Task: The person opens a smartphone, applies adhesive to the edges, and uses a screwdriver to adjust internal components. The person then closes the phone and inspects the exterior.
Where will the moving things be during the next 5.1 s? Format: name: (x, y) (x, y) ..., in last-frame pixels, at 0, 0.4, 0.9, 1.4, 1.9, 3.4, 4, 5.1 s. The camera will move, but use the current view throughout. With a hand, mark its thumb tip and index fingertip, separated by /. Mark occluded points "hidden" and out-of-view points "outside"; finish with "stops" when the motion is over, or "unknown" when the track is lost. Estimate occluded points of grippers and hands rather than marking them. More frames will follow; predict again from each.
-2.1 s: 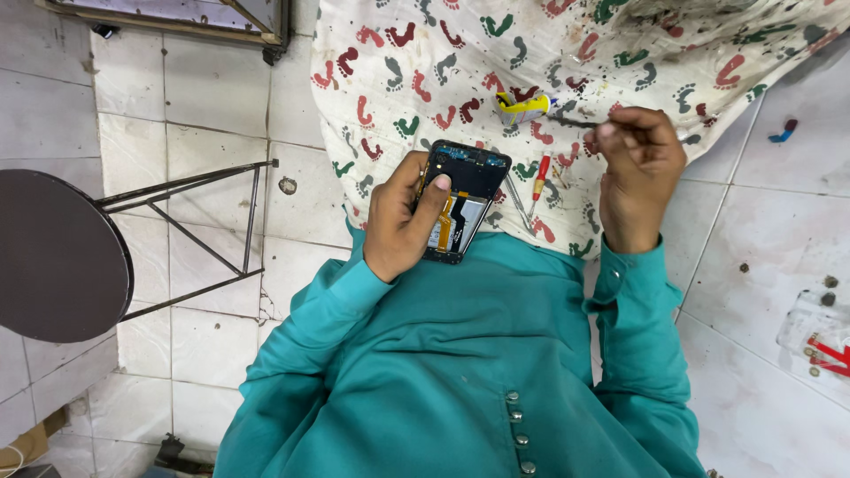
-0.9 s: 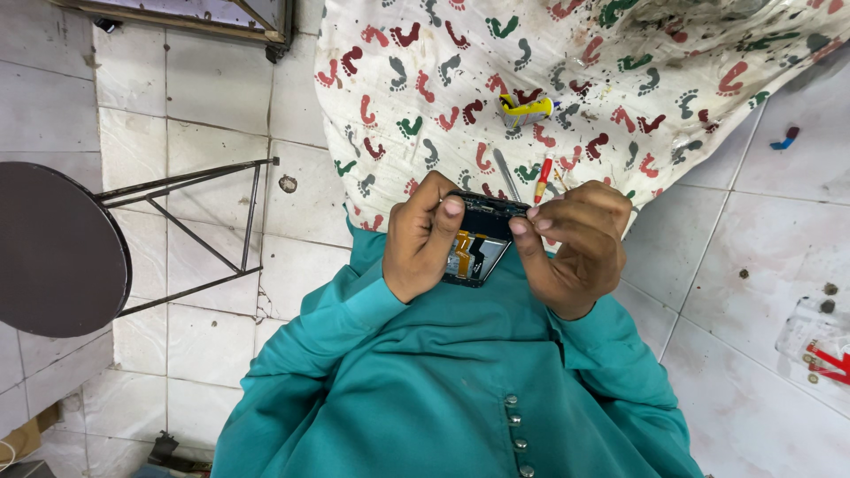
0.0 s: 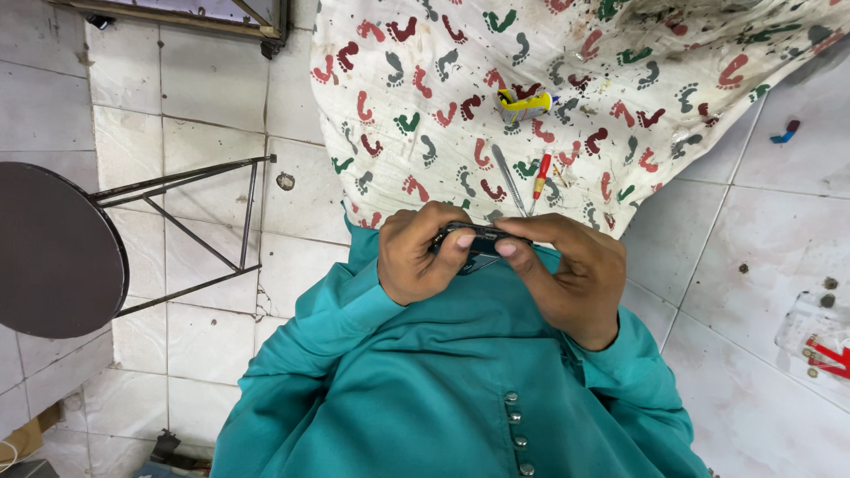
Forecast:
black smartphone with open back: (478, 246) (479, 261) (469, 247) (479, 239) (423, 184) (499, 225) (498, 240) (495, 244)
small black phone cover strip: (483, 234) (482, 254) (473, 237) (489, 232) (420, 120) (508, 189) (507, 202) (514, 196)
red and yellow screwdriver: (541, 179) (541, 179) (541, 179) (541, 179) (541, 179) (607, 241) (618, 260) (600, 256)
left hand: (471, 229)/(464, 225) (471, 250)/(462, 243) (483, 249)/(460, 235) (464, 230)/(477, 221) (383, 119)/(413, 121) (507, 245)/(509, 222) (499, 249)/(498, 236) (502, 236)/(493, 178)
right hand: (504, 243)/(508, 222) (517, 274)/(510, 247) (504, 267)/(509, 235) (514, 245)/(524, 224) (551, 166)/(552, 144) (561, 232)/(637, 217) (584, 253)/(692, 264) (567, 251)/(630, 245)

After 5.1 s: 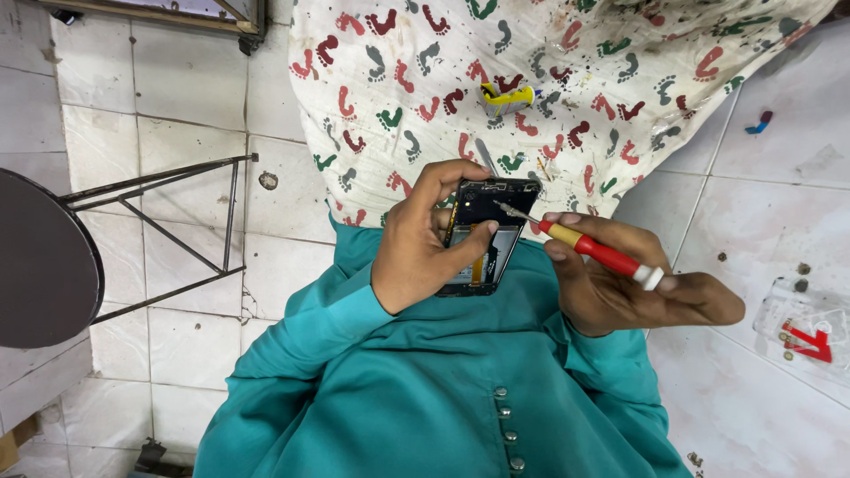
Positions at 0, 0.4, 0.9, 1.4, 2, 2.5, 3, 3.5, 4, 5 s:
red and yellow screwdriver: (587, 246) (571, 245) (537, 257) (540, 247) (535, 251) (540, 254) (592, 226) (583, 241) (595, 266) (549, 237)
left hand: (490, 228)/(480, 170) (489, 228)/(473, 173) (488, 225)/(472, 173) (487, 229)/(472, 181) (489, 229)/(476, 181) (489, 228)/(474, 180) (486, 223)/(495, 198) (494, 228)/(490, 215) (483, 223)/(485, 220) (489, 214)/(469, 183)
right hand: (555, 242)/(617, 234) (538, 240)/(575, 223) (511, 249)/(594, 279) (519, 241)/(601, 252) (506, 237)/(576, 266) (513, 239)/(593, 267) (581, 218)/(665, 237) (567, 238)/(661, 244) (578, 261)/(656, 278) (527, 240)/(617, 256)

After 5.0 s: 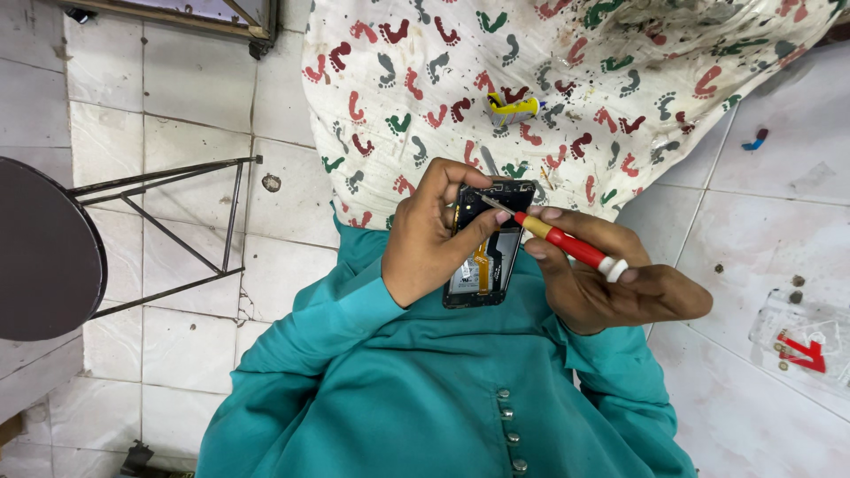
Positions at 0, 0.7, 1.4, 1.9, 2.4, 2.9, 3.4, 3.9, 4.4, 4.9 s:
small black phone cover strip: (499, 187) (499, 186) (498, 199) (502, 204) (510, 207) (516, 206) (517, 209) (518, 212) (517, 205) (498, 190)
red and yellow screwdriver: (558, 238) (538, 234) (528, 236) (536, 244) (549, 246) (594, 229) (594, 240) (605, 249) (593, 240) (533, 247)
left hand: (498, 214)/(480, 183) (495, 211)/(482, 177) (497, 217)/(485, 185) (497, 223)/(489, 190) (511, 223)/(501, 194) (515, 233)/(512, 212) (509, 235)/(507, 227) (499, 226)/(507, 218) (507, 230)/(510, 202) (495, 229)/(492, 179)
right hand: (535, 240)/(624, 257) (506, 231)/(554, 219) (504, 236)/(586, 247) (505, 229)/(592, 251) (512, 233)/(600, 258) (581, 229)/(666, 221) (581, 239)/(660, 249) (590, 242)/(668, 246) (577, 242)/(662, 253) (515, 249)/(583, 263)

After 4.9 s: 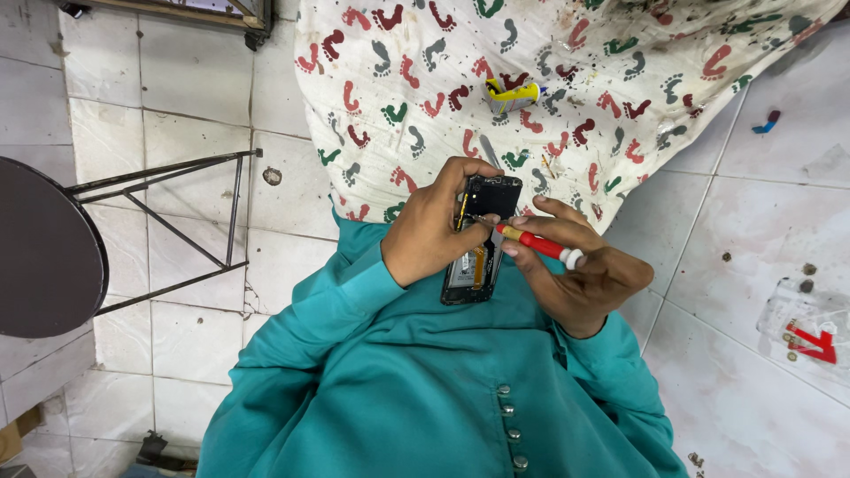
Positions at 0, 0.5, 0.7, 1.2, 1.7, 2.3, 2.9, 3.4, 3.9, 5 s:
red and yellow screwdriver: (531, 240) (514, 241) (514, 236) (509, 235) (503, 254) (499, 259) (577, 221) (571, 235) (572, 240) (585, 259)
left hand: (493, 222)/(489, 171) (487, 224)/(487, 168) (489, 222)/(483, 169) (491, 224)/(484, 172) (487, 227)/(482, 174) (484, 231)/(483, 179) (499, 236)/(502, 211) (496, 228)/(491, 217) stops
right hand: (512, 243)/(583, 257) (499, 246)/(552, 244) (487, 246)/(557, 241) (487, 238)/(546, 253) (473, 248)/(511, 248) (473, 259)/(526, 274) (574, 219)/(635, 226) (559, 236)/(630, 237) (564, 239)/(632, 247) (571, 244)/(634, 276)

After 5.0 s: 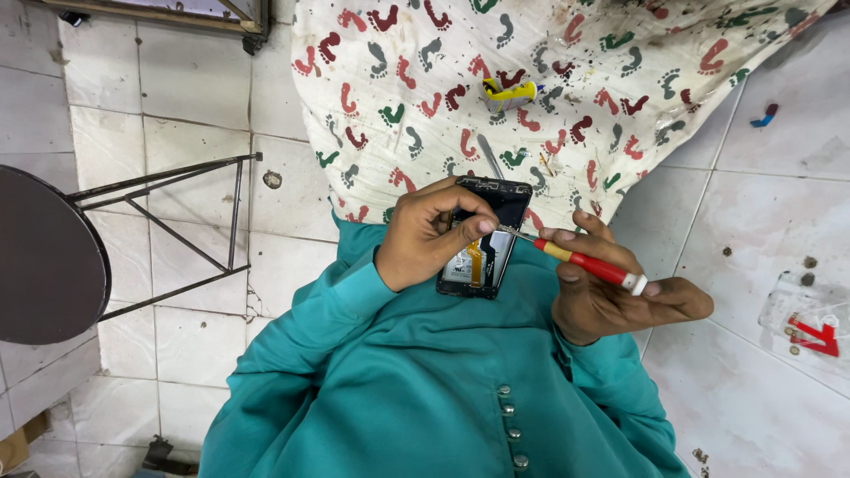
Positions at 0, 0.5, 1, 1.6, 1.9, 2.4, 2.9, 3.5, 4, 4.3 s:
red and yellow screwdriver: (579, 260) (579, 241) (594, 236) (560, 237) (552, 237) (548, 248) (547, 250) (551, 256) (547, 257) (587, 239)
left hand: (490, 223)/(489, 219) (489, 222)/(487, 219) (501, 228)/(503, 192) (489, 212)/(493, 175) (485, 210)/(490, 173) (487, 213)/(494, 172) (488, 217)/(499, 173) (483, 216)/(494, 176) (490, 215)/(504, 186) (503, 240)/(508, 215)
right hand: (566, 246)/(628, 277) (576, 243)/(638, 255) (576, 233)/(663, 248) (543, 242)/(606, 254) (527, 235)/(597, 247) (517, 244)/(591, 258) (521, 246)/(582, 259) (529, 251)/(594, 272) (532, 257)/(589, 278) (574, 244)/(644, 253)

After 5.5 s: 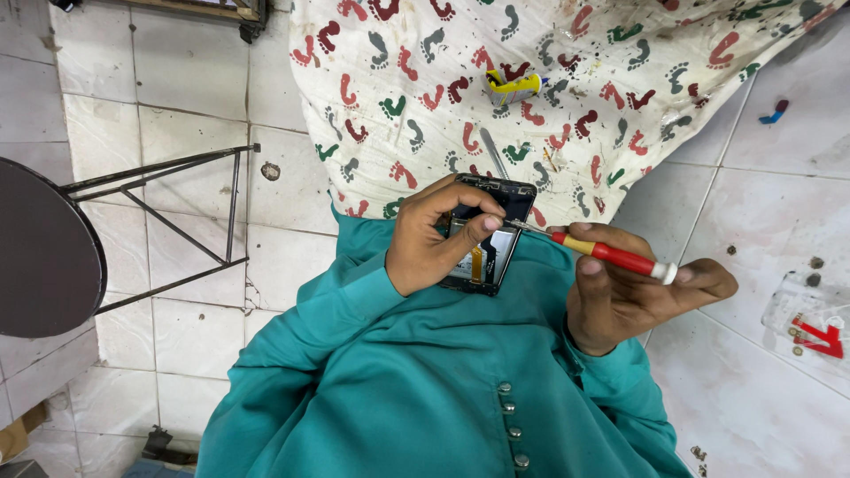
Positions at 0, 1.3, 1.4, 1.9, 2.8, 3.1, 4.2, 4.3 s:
red and yellow screwdriver: (600, 251) (580, 228) (586, 223) (580, 230) (586, 246) (582, 252) (599, 241) (589, 239)
left hand: (496, 222)/(493, 213) (496, 213)/(487, 162) (491, 211)/(483, 166) (491, 214)/(482, 177) (495, 224)/(489, 192) (495, 222)/(490, 191) (497, 228)/(500, 199) (499, 228)/(502, 203)
right hand: (587, 249)/(670, 267) (557, 223)/(628, 251) (554, 214)/(633, 244) (550, 216)/(633, 252) (553, 230)/(641, 273) (559, 242)/(640, 284) (592, 234)/(659, 240) (586, 238)/(648, 233)

